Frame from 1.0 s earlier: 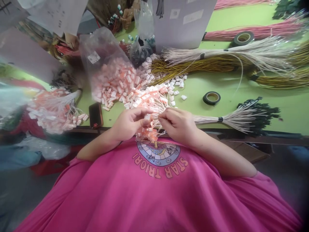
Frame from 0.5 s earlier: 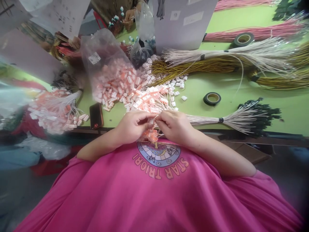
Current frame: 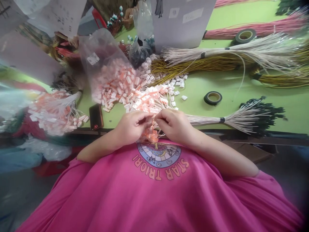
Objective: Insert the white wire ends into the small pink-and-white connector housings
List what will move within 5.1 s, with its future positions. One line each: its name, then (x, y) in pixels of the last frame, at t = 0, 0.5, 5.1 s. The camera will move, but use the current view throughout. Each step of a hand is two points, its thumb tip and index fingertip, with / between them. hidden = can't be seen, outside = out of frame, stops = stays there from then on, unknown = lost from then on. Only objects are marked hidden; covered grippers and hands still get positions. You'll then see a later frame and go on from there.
left hand: (151, 122)/(156, 117) (150, 123)/(154, 120) (133, 120)/(132, 106)

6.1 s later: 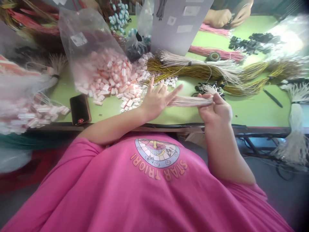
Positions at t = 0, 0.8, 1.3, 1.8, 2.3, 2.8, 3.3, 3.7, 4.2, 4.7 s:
white wire bundle with black connectors and bare terminals: (200, 101) (177, 119) stops
small bunch of white wires: hidden hidden hidden hidden hidden hidden (158, 114) (160, 114) (174, 102) (163, 108)
left hand: (171, 105)/(178, 90) (129, 113)/(129, 109) (133, 111)/(132, 109) (149, 92)/(147, 87) unknown
right hand: (215, 96)/(213, 98) (143, 108)/(139, 107) (135, 109)/(134, 109) (160, 77)/(161, 77) (153, 101)/(151, 99) (150, 115)/(149, 114) (150, 114)/(150, 113) (148, 109)/(151, 111) (166, 87)/(165, 89) (150, 101)/(150, 100)

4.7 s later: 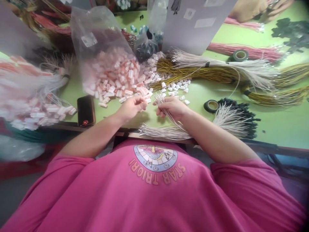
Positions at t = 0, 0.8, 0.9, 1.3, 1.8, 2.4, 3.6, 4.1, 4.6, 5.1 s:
pink-and-white connector housing: (144, 103) (151, 106) (150, 105) (152, 105) (152, 108) (152, 107) (151, 110) hidden hidden hidden
pink-and-white connector housing: hidden hidden hidden hidden hidden hidden (149, 93) (151, 103) (152, 106) (152, 105)
left hand: (150, 106)/(147, 108) (153, 108)/(153, 102) (153, 107)/(151, 102) (155, 106)/(154, 103) (155, 111)/(155, 107) (155, 110)/(155, 107) (149, 100)/(151, 101) (155, 106)/(154, 103) stops
right hand: (157, 107)/(157, 106) (159, 109)/(160, 109) (160, 108)/(161, 109) (160, 106)/(161, 108) (159, 107)/(160, 110) (158, 108)/(159, 111) (160, 105)/(162, 106) (162, 109)/(162, 109) stops

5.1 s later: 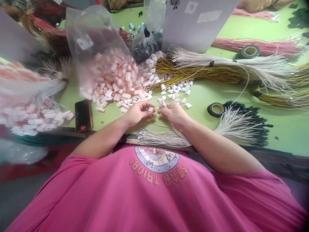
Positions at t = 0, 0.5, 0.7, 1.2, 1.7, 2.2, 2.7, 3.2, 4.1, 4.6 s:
pink-and-white connector housing: hidden hidden hidden hidden (148, 96) (152, 108) (153, 108) (154, 110) hidden hidden
left hand: (154, 113)/(153, 108) (156, 116)/(156, 110) (155, 115)/(156, 110) (151, 109)/(152, 105) (148, 103)/(150, 99) (154, 109)/(154, 105) (156, 111)/(155, 106) (156, 114)/(157, 108) (145, 95)/(145, 95) (152, 108)/(156, 104)
right hand: (159, 112)/(160, 115) (156, 112)/(156, 116) (157, 112)/(157, 116) (159, 109)/(161, 113) (160, 109)/(159, 111) (161, 110)/(163, 114) (160, 109)/(159, 114) (158, 111)/(159, 116) (162, 109)/(163, 111) (161, 110)/(165, 110)

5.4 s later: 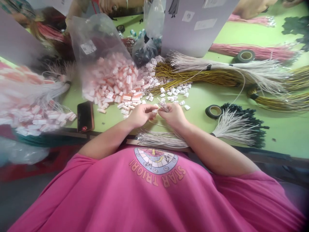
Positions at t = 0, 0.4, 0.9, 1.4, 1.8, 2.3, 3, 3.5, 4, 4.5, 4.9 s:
pink-and-white connector housing: hidden hidden (140, 95) (146, 107) (152, 107) (153, 108) hidden hidden hidden hidden hidden
pink-and-white connector housing: hidden hidden hidden hidden hidden hidden hidden (133, 81) (153, 107) (154, 109) (155, 110)
left hand: (156, 114)/(158, 109) (157, 114)/(159, 109) (136, 100)/(140, 98) (148, 102)/(151, 101) (153, 107)/(155, 104) (156, 110)/(156, 107) (138, 90)/(138, 85) (135, 88)/(136, 86) (155, 111)/(155, 106) stops

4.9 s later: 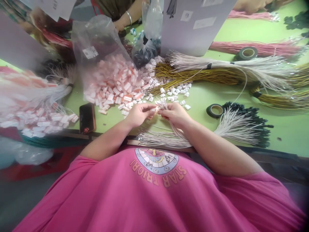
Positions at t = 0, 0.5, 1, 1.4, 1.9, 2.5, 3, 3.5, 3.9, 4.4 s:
pink-and-white connector housing: hidden hidden hidden hidden hidden hidden hidden (136, 101) (146, 107) (152, 107)
left hand: (155, 112)/(157, 107) (157, 114)/(157, 114) (136, 102)/(140, 98) (130, 99)/(134, 99) (152, 111)/(155, 107) (157, 116)/(158, 111) (134, 105)/(137, 102) (134, 104)/(138, 103) (144, 107)/(144, 105) (153, 108)/(153, 104)

